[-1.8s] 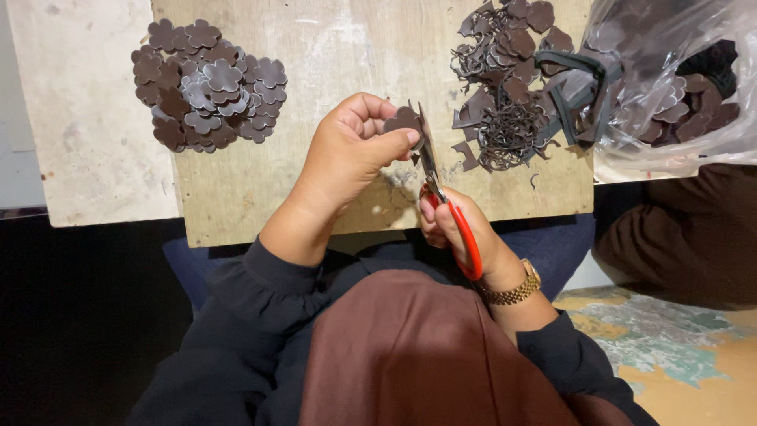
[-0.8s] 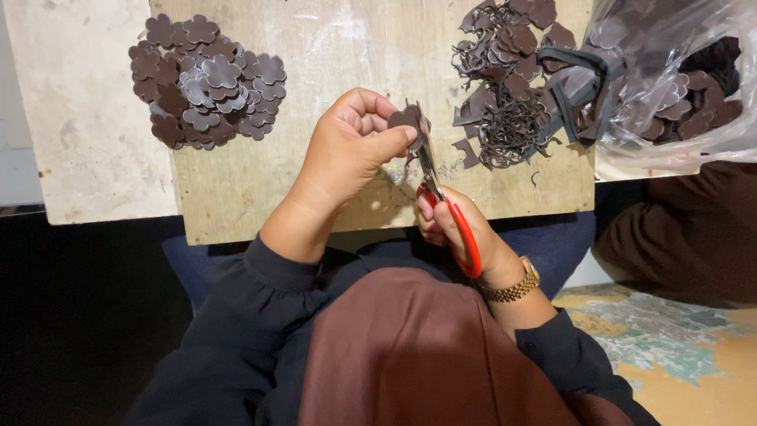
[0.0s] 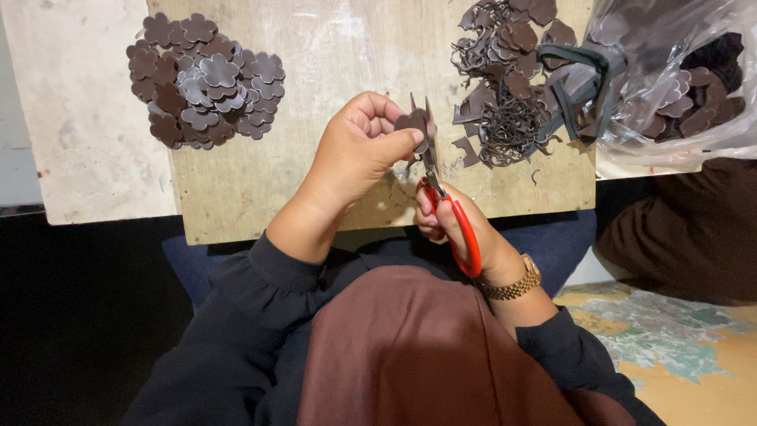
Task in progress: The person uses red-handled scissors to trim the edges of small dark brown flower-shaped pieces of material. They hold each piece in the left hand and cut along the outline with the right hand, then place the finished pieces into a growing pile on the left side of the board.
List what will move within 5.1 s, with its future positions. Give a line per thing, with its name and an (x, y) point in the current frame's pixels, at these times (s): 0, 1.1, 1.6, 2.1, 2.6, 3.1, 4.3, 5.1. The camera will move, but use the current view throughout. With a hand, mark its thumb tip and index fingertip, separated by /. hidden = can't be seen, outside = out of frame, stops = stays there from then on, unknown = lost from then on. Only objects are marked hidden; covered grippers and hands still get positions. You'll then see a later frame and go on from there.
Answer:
red-handled scissors: (435, 186) (438, 180) (440, 181) (439, 176) (438, 180) (442, 177) (500, 133) (428, 161)
dark brown flower-shaped piece: (413, 129) (422, 142) (425, 143) (424, 141) (416, 138) (402, 131) (386, 149) (385, 167)
left hand: (416, 132)/(405, 120) (422, 143)/(416, 141) (424, 141)/(425, 143) (425, 141)/(420, 143) (415, 133)/(416, 133) (400, 121)/(405, 124) (389, 152)/(385, 134) (380, 173)/(373, 165)
right hand: (444, 205)/(425, 213) (446, 206)/(416, 205) (448, 202)/(420, 208) (446, 194)/(423, 207) (440, 200)/(426, 216) (440, 193)/(431, 211) (467, 143)/(472, 154) (424, 180)/(448, 146)

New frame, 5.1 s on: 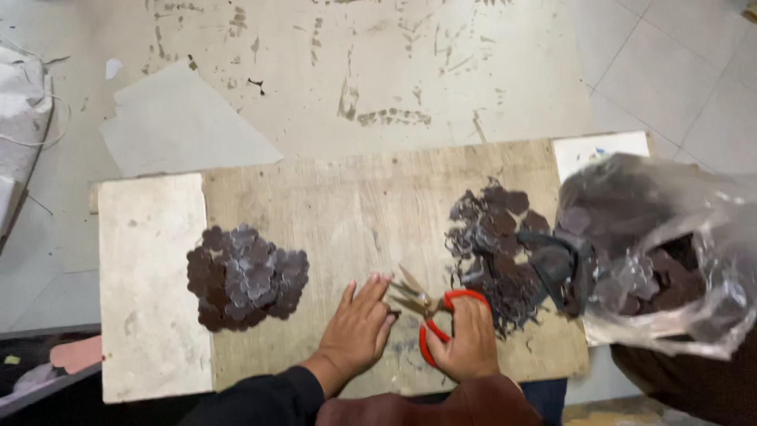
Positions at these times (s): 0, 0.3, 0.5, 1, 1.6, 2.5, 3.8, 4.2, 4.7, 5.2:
red-handled scissors: (433, 309) (435, 315) (433, 312) (432, 311) (434, 304) (439, 299) (440, 289) stops
dark brown flower-shaped piece: (394, 315) (395, 320) (395, 323) (385, 316) (382, 301) (386, 296) (383, 286) stops
left hand: (390, 321)/(383, 313) (394, 328)/(386, 322) (397, 325)/(390, 317) (398, 305)/(388, 302) (389, 297)/(381, 291) (388, 295)/(380, 291) (390, 285)/(378, 277) (391, 283)/(378, 273) (392, 276)/(377, 260) (394, 282)/(381, 258)
right hand: (430, 325)/(450, 297) (429, 331)/(449, 302) (424, 330)/(445, 297) (418, 319)/(444, 282) (425, 317)/(447, 283) (431, 314)/(454, 286) (431, 302)/(452, 277) (429, 298)/(450, 278) (428, 294)/(447, 272) (424, 297)/(448, 272)

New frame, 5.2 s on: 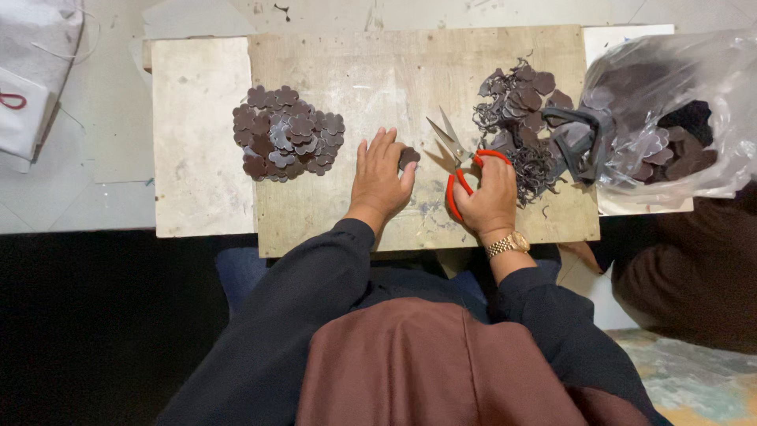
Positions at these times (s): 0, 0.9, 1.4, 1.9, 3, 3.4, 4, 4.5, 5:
red-handled scissors: (464, 160) (463, 161) (464, 158) (466, 175) (449, 217) (448, 219) (444, 220) stops
dark brown flower-shaped piece: (408, 157) (409, 158) (410, 141) (409, 155) (423, 165) stops
left hand: (422, 156)/(410, 133) (423, 156)/(413, 134) (419, 140)/(413, 120) (411, 154)/(410, 151) (427, 170)/(420, 171) (426, 171)/(420, 172) (420, 168)/(418, 164) stops
right hand: (448, 171)/(474, 143) (447, 168)/(474, 139) (449, 167)/(474, 142) (452, 179)/(470, 155) (451, 236)/(433, 241) (453, 234)/(435, 248) (446, 236)/(437, 257) stops

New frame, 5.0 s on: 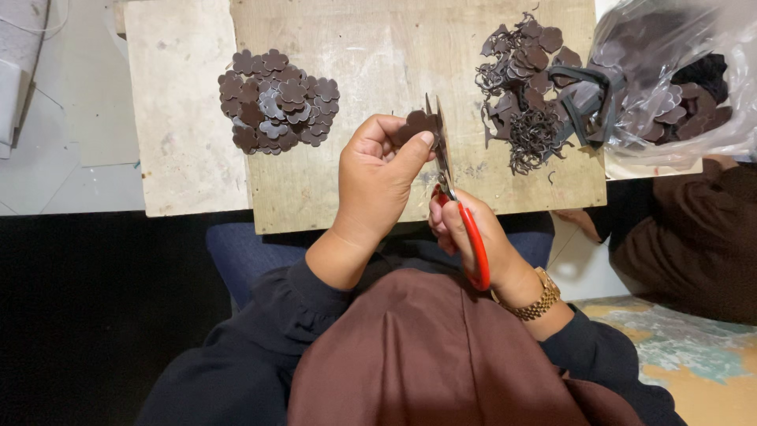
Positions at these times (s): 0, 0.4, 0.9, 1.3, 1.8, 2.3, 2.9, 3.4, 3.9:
dark brown flower-shaped piece: (420, 129) (417, 127) (420, 127) (421, 136) (420, 137) (420, 136) (420, 140) (424, 151) (423, 156)
left hand: (425, 136)/(418, 132) (420, 137)/(411, 124) (417, 138)/(397, 114) (424, 146)/(402, 119) (420, 145)/(398, 120) (407, 141)/(397, 120) (418, 148)/(403, 124) (425, 155)/(416, 142) (425, 159)/(419, 153)
right hand: (449, 204)/(438, 223) (448, 208)/(441, 226) (441, 206)/(442, 229) (446, 207)/(430, 225) (445, 204)/(438, 225) (446, 206)/(434, 225) (442, 209)/(433, 222) (448, 211)/(417, 206) (451, 211)/(419, 208)

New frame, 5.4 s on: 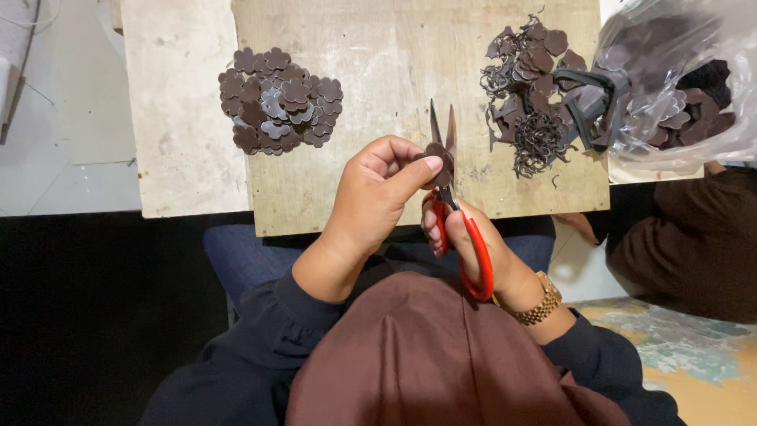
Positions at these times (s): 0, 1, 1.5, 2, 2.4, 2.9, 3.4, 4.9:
red-handled scissors: (447, 196) (452, 203) (450, 205) (472, 190) (473, 187) (500, 170) (493, 183) (520, 132)
dark brown flower-shaped piece: (434, 166) (423, 174) (418, 176) (419, 160) (417, 161) (381, 146) hidden hidden
left hand: (432, 161)/(426, 161) (427, 163)/(425, 164) (423, 163)/(422, 169) (430, 173)/(429, 137) (428, 165)/(426, 160) (389, 146)/(386, 131) (373, 172)/(318, 127) (330, 84)/(290, 50)
right hand: (454, 210)/(425, 221) (463, 221)/(436, 231) (456, 226)/(446, 239) (464, 203)/(453, 216) (466, 200)/(454, 215) (487, 176)/(479, 200) (474, 188)/(476, 208) (498, 132)/(519, 131)

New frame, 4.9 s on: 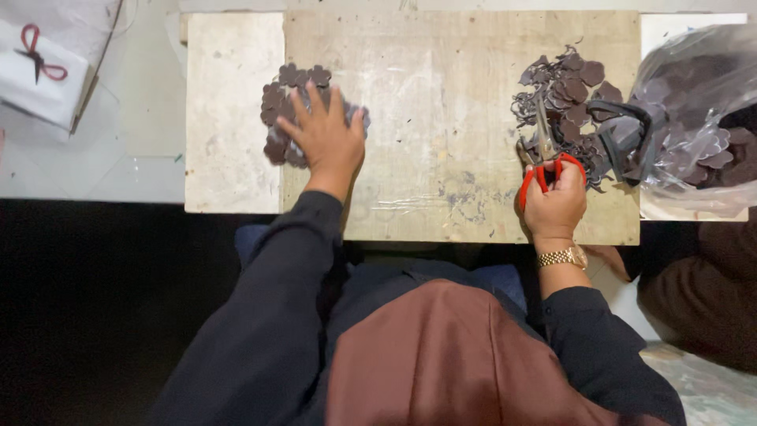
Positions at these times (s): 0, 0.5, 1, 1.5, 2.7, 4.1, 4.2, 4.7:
red-handled scissors: (549, 159) (576, 177) (614, 158) (608, 160) (609, 155) (565, 158) (567, 156) (479, 218)
dark brown flower-shaped piece: hidden hidden hidden hidden (527, 129) (460, 142) stops
left hand: (365, 100)/(332, 68) (428, 164)/(407, 114) (571, 144)/(561, 76) (586, 143)/(574, 118) (516, 139)/(520, 108) (447, 156)/(454, 113) (446, 156)/(457, 115) (457, 160)/(453, 119)
right hand: (526, 156)/(548, 157) (563, 165)/(589, 161) (594, 142)/(620, 145) (588, 155)/(616, 150) (589, 147)/(626, 140) (529, 159)/(556, 143) (532, 161)/(535, 150) (476, 239)/(451, 215)

